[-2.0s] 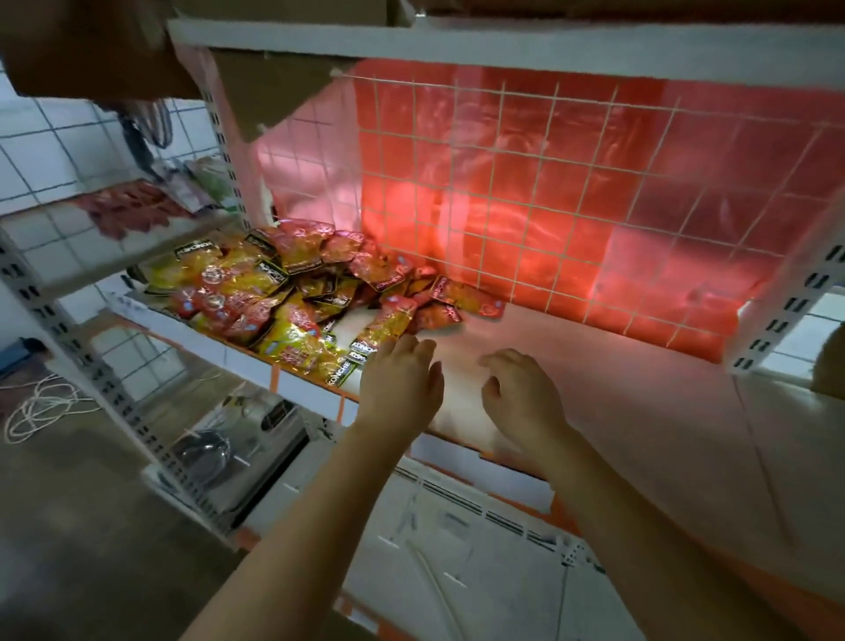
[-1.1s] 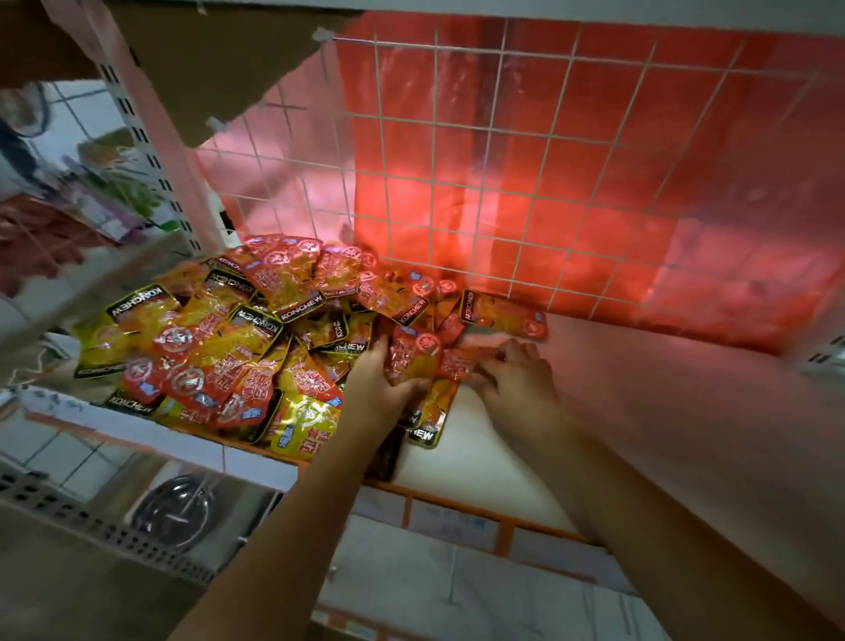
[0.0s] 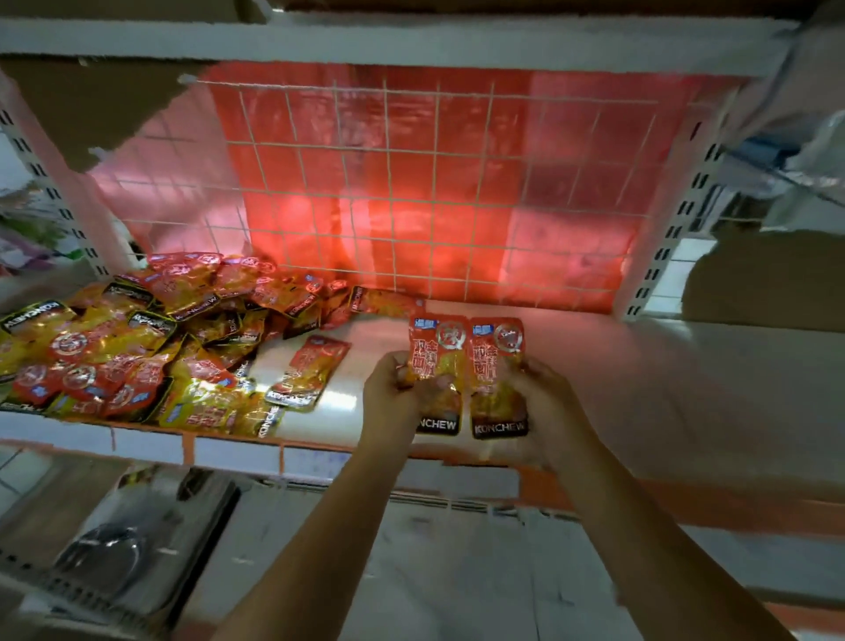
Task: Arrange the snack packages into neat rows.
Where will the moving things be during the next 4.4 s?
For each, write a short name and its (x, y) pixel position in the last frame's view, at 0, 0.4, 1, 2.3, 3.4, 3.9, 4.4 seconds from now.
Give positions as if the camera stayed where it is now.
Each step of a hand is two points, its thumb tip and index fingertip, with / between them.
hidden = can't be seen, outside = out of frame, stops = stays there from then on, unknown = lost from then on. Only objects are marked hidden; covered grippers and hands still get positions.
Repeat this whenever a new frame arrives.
red snack packet: (437, 374) (665, 407) outside outside outside outside outside
red snack packet: (498, 377) (757, 425) outside outside outside stops
left hand: (452, 384)/(433, 364) (682, 419)/(662, 397) outside outside outside outside outside
right hand: (496, 365)/(492, 364) (735, 401)/(739, 399) outside outside outside outside outside

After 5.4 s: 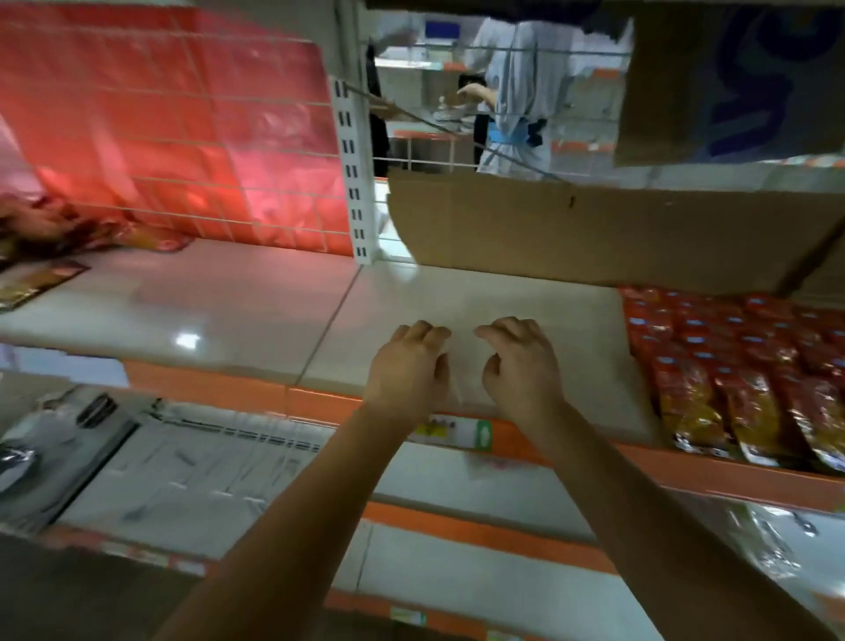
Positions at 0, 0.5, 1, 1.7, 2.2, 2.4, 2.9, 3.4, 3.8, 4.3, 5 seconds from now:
red snack packet: (40, 283) (40, 283) (40, 283) (36, 283) (29, 277) (74, 283) (293, 337) (462, 354) (576, 338) (592, 308) (597, 307)
yellow snack packet: hidden outside outside outside (0, 290) (57, 289) (254, 327) (387, 353) (501, 354) (497, 346) (482, 299)
left hand: (441, 352)/(445, 327) (85, 326)/(97, 297) outside outside outside outside (213, 271)/(205, 277) (362, 311)/(378, 300) (511, 317)/(505, 305) (508, 313)/(505, 299) (477, 293)/(479, 267)
right hand: (499, 375)/(479, 348) (168, 338)/(153, 311) (49, 290)/(76, 295) (13, 297)/(57, 275) (19, 293)/(32, 266) (64, 300)/(76, 269) (280, 352)/(296, 321) (443, 364)/(467, 343) (578, 337)/(588, 310) (596, 317)/(601, 299) (485, 313)/(493, 276)

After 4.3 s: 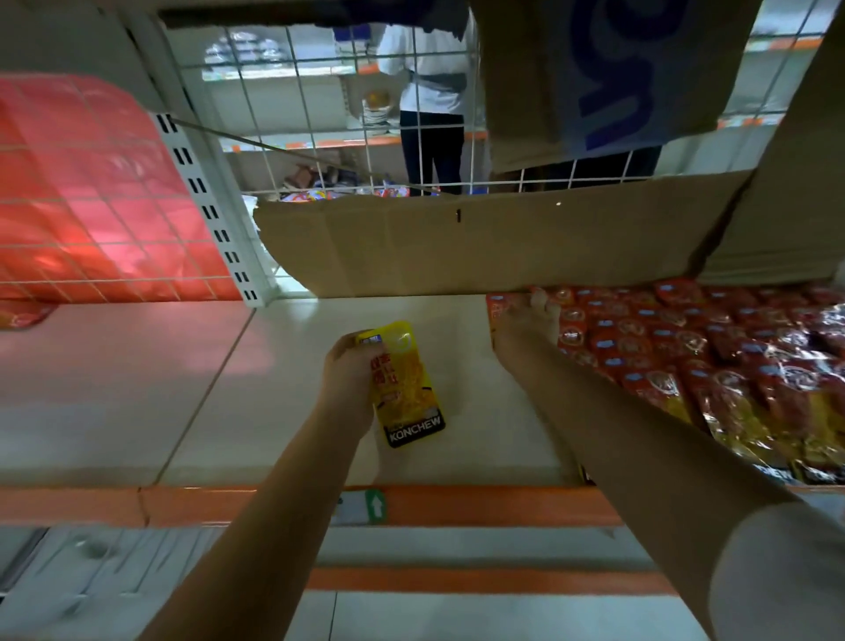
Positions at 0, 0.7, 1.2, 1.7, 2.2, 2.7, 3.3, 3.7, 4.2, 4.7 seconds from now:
yellow snack packet: (401, 383) (381, 331) (300, 335) (279, 317) stops
red snack packet: (20, 315) (20, 315) (20, 315) (20, 315) (20, 315) (20, 315) (9, 322) (7, 335) outside outside
left hand: (396, 352)/(391, 337) (366, 331)/(364, 301) (241, 348)/(253, 328) (148, 356)/(164, 336) (70, 354)/(87, 331) outside outside outside outside outside
right hand: (506, 331)/(512, 309) (376, 353)/(384, 307) (298, 333)/(316, 336) (272, 328)/(286, 316) (117, 368)/(110, 345) outside outside/(13, 316) outside/(21, 319) outside/(10, 329) outside

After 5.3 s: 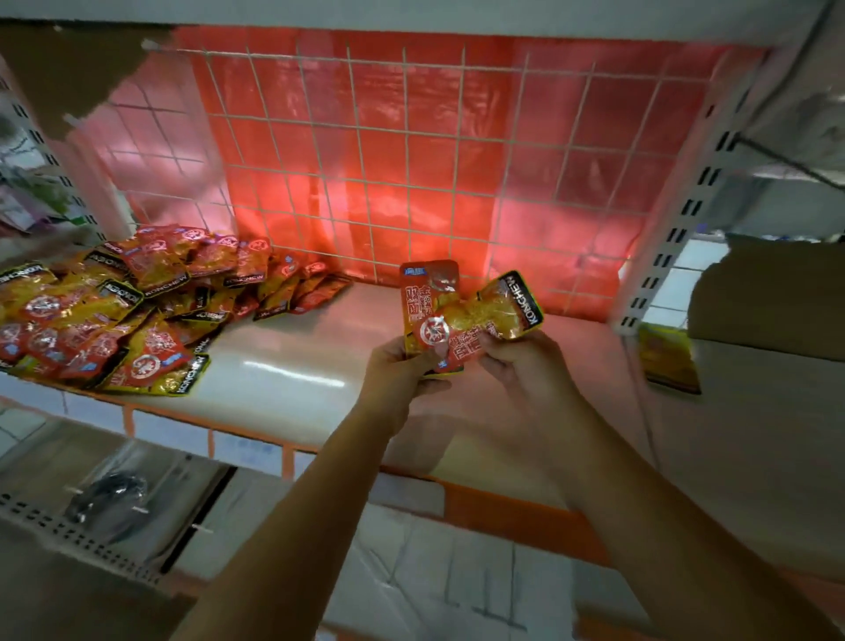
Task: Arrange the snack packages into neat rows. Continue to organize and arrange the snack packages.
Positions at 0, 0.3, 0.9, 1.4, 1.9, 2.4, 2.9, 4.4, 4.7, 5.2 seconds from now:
red snack packet: (479, 321) (552, 379) (676, 460) outside outside outside outside outside outside hidden
red snack packet: (429, 304) (488, 340) (613, 383) outside outside outside outside outside outside outside
left hand: (447, 350)/(450, 343) (501, 389)/(496, 373) (621, 436)/(617, 420) outside outside outside outside outside outside (752, 433)/(705, 397)
right hand: (476, 341)/(479, 321) (577, 355)/(580, 328) (694, 471)/(726, 471) outside outside outside outside outside outside (749, 441)/(714, 420)

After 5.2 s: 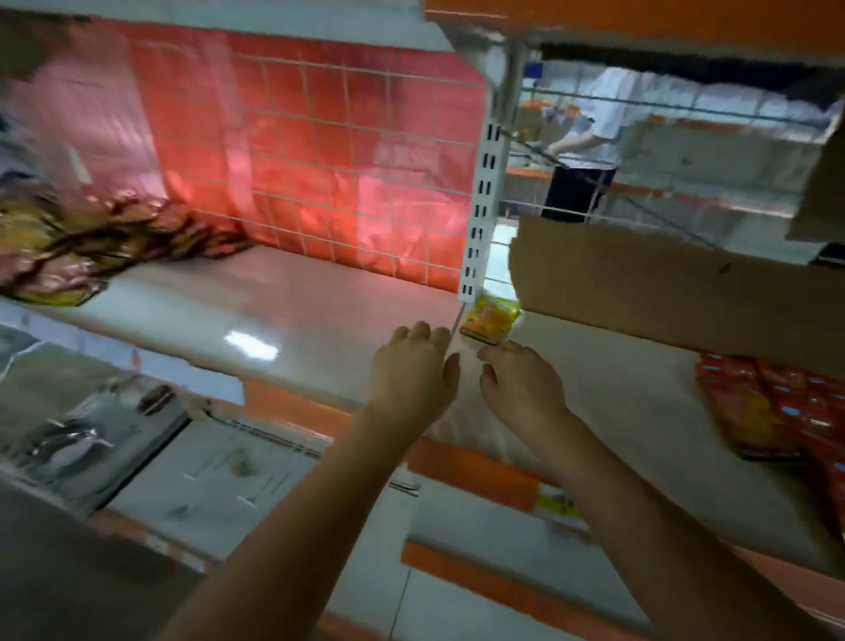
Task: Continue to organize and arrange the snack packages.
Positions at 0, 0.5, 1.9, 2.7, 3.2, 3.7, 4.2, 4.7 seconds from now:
red snack packet: hidden hidden (177, 231) (182, 251) (291, 291) (436, 353) (698, 426) (770, 434)
red snack packet: hidden hidden hidden (148, 245) (261, 284) (379, 336) (559, 398) (679, 442)
left hand: (453, 345)/(441, 323) (124, 307)/(125, 298) (197, 238)/(207, 208) (170, 234)/(147, 224) (268, 257)/(260, 246) (380, 319)/(394, 283) (556, 385)/(562, 343) (682, 426)/(671, 376)
right hand: (482, 365)/(473, 354) (220, 319)/(224, 311) (184, 250)/(185, 246) (206, 275)/(195, 272) (315, 317)/(312, 290) (449, 369)/(468, 355) (672, 430)/(711, 415) (769, 468)/(767, 426)

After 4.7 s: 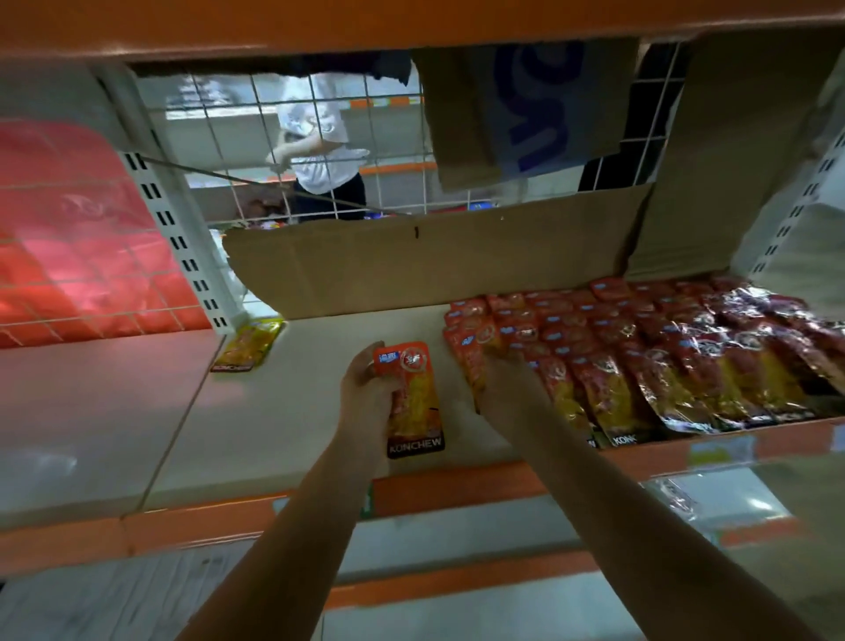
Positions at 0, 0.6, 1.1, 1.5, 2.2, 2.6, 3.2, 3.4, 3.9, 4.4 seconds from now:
red snack packet: (475, 361) (476, 369) (477, 335) (477, 335) hidden hidden hidden hidden hidden hidden
red snack packet: (409, 399) (429, 399) (488, 383) (479, 391) hidden hidden hidden hidden hidden hidden
left hand: (403, 384)/(390, 342) (422, 387)/(411, 345) (483, 368)/(469, 327) (464, 380)/(453, 341) (14, 475)/(0, 418) outside outside outside outside outside
right hand: (486, 389)/(483, 353) (497, 378)/(496, 373) (539, 375)/(531, 345) (481, 382)/(474, 358) (58, 422)/(61, 386) outside outside outside outside outside

